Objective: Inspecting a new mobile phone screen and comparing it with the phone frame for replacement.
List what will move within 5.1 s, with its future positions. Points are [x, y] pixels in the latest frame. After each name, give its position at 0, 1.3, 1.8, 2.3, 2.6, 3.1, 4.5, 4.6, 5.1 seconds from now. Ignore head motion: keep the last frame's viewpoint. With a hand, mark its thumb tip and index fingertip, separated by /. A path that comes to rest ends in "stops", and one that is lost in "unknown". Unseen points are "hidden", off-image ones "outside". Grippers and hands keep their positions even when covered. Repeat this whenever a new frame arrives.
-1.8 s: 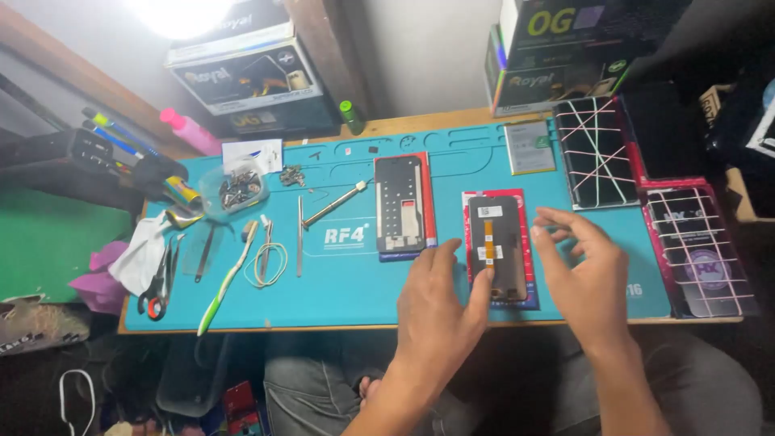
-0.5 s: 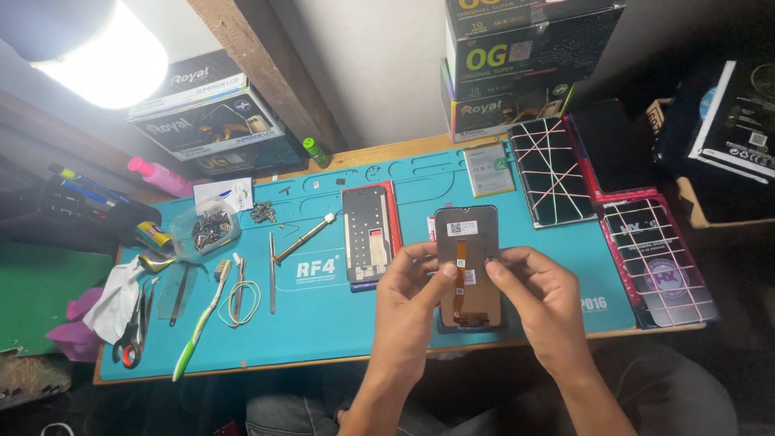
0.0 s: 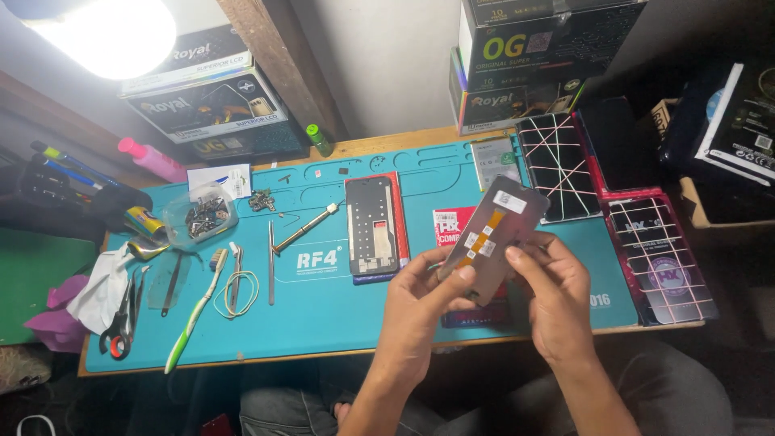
replacement phone screen with orange flex cable: [492, 240] [470, 273] [469, 272] [470, 270] [473, 266] [476, 266] [477, 267] [477, 267] [470, 267]
left hand: [471, 271]/[463, 251] [447, 238]/[439, 213] [448, 218]/[451, 215] [451, 209]/[457, 200] [465, 200]/[469, 190] [474, 194]/[476, 191] [475, 209]/[478, 209] [471, 218]/[475, 218] [454, 286]/[451, 289]
right hand: [511, 252]/[512, 237] [496, 234]/[480, 211] [472, 219]/[469, 205] [480, 206]/[481, 196] [484, 193]/[483, 184] [487, 187]/[478, 190] [489, 186]/[479, 190] [488, 185]/[478, 190] [491, 193]/[481, 199]

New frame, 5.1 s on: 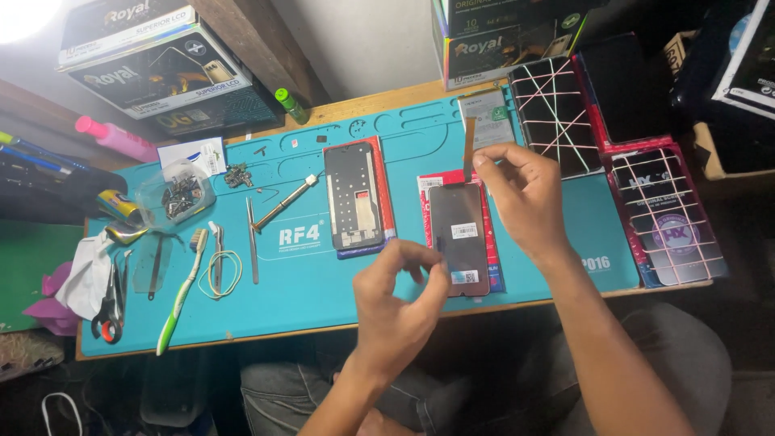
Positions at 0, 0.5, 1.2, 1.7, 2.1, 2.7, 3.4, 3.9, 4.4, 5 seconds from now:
replacement phone screen with orange flex cable: [459, 240] [460, 241] [454, 239] [449, 236] [430, 242] [463, 254] [420, 239] [452, 213] stops
left hand: [438, 264]/[435, 267] [426, 331]/[423, 315] [479, 289]/[419, 240] [449, 271]/[427, 234] [424, 263]/[405, 238] [450, 282]/[435, 241] [382, 210]/[390, 215] [384, 196]/[430, 192] [401, 209]/[428, 193] [441, 225]/[429, 200]
right hand: [479, 158]/[469, 165] [500, 178]/[485, 175] [517, 182]/[500, 179] [563, 159]/[536, 168] [506, 202]/[500, 157] [487, 199]/[476, 169] [534, 192]/[447, 203] [471, 283]/[464, 169] stops

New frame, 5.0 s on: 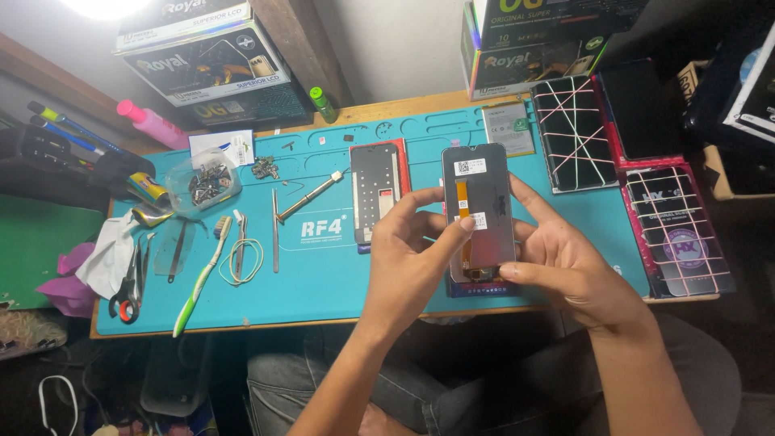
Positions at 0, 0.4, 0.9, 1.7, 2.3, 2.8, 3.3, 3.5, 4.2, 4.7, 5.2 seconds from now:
left hand: [469, 218]/[456, 195] [468, 215]/[456, 197] [468, 212]/[454, 193] [469, 210]/[456, 193] [449, 203]/[445, 199] [450, 197]/[448, 203] [444, 191]/[443, 195] [444, 191]/[445, 196] [444, 193]/[443, 197] [445, 191]/[446, 193] [455, 191]/[453, 194]
right hand: [497, 266]/[492, 167] [497, 266]/[489, 168] [492, 276]/[497, 161] [483, 266]/[505, 157] [489, 242]/[492, 165] [491, 258]/[499, 161] [477, 274]/[498, 159] [476, 270]/[497, 160] [474, 271]/[495, 162] [474, 266]/[508, 158] [475, 265]/[505, 157]

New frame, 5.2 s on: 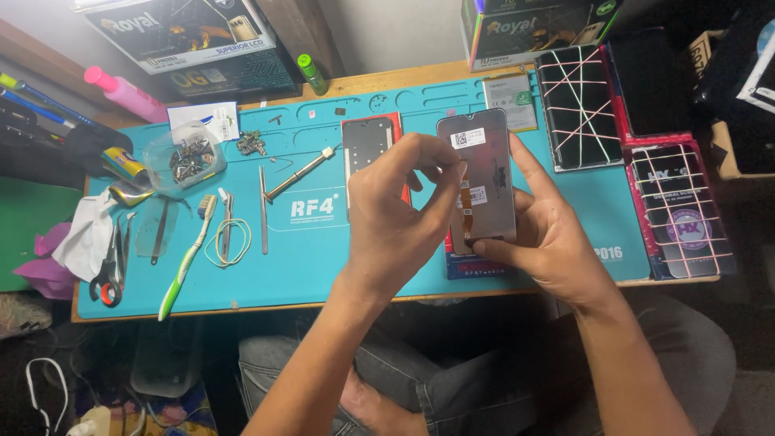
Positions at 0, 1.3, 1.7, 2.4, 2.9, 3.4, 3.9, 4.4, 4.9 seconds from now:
replacement phone screen with orange flex cable: [477, 182] [482, 179] [480, 179] [472, 185] [412, 193] [287, 212] [273, 216] [289, 211] [397, 191]
black and silver phone frame: [364, 154] [364, 154] [364, 154] [364, 154] [364, 154] [310, 186] [295, 177] [338, 190] [458, 169]
left hand: [456, 167]/[454, 169] [447, 199]/[434, 162] [473, 217]/[454, 177] [440, 182]/[448, 179] [390, 200]/[396, 186] [265, 226]/[268, 210] [241, 226]/[260, 196] [280, 223]/[291, 185] [408, 225]/[377, 160]
right hand: [474, 246]/[508, 132] [478, 243]/[511, 130] [478, 242]/[512, 130] [491, 241]/[497, 138] [464, 221]/[457, 155] [329, 168]/[401, 147] [362, 129]/[384, 146] [467, 134]/[412, 137] [485, 159]/[465, 127]

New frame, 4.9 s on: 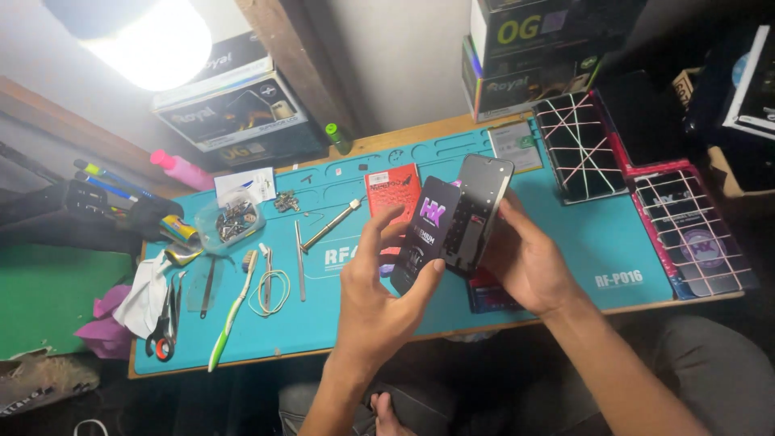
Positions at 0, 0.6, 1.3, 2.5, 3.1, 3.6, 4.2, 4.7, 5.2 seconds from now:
replacement phone screen with orange flex cable: [425, 235] [469, 239] [466, 228] [476, 223] [503, 216] [510, 211] [503, 210] [501, 214] [496, 215]
black and silver phone frame: [477, 214] [501, 205] [498, 218] [494, 229] hidden hidden hidden hidden hidden
left hand: [437, 264]/[406, 210] [477, 267]/[445, 211] [481, 258]/[446, 203] [495, 252]/[467, 205] [473, 241]/[451, 204] [496, 260]/[498, 250] [500, 261]/[495, 247] [491, 259]/[499, 251] [492, 261]/[495, 253]
right hand: [499, 201]/[477, 176] [508, 209]/[487, 179] [498, 217]/[480, 177] [499, 222]/[479, 184] [541, 200]/[487, 182] [553, 195]/[498, 176] [541, 194]/[488, 177] [540, 193]/[479, 191] [521, 209]/[507, 175]

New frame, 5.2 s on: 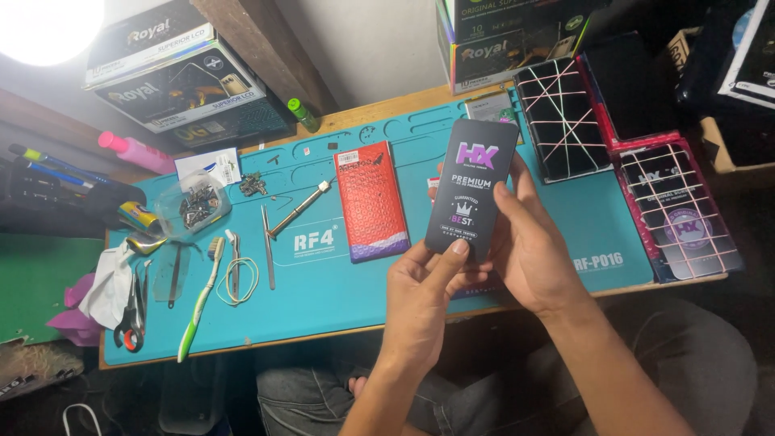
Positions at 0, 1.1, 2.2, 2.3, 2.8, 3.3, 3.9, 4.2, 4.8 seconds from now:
replacement phone screen with orange flex cable: [471, 191] [448, 212] [421, 182] [408, 185] [406, 184] [386, 179] [376, 192] [418, 175] [427, 172]
left hand: [466, 243]/[471, 232] [408, 171]/[418, 168] [394, 224]/[401, 250] [390, 221]/[400, 249] [377, 226]/[389, 225] [390, 238]/[375, 184] [384, 262]/[372, 198] [358, 252]/[369, 216] [409, 240]/[429, 238]
right hand: [496, 186]/[484, 146] [460, 225]/[462, 164] [438, 172]/[448, 133] [420, 176]/[421, 147] [429, 171]/[426, 139] [394, 184]/[409, 123] [377, 209]/[395, 127] [421, 175]/[412, 156] [457, 168]/[401, 157]

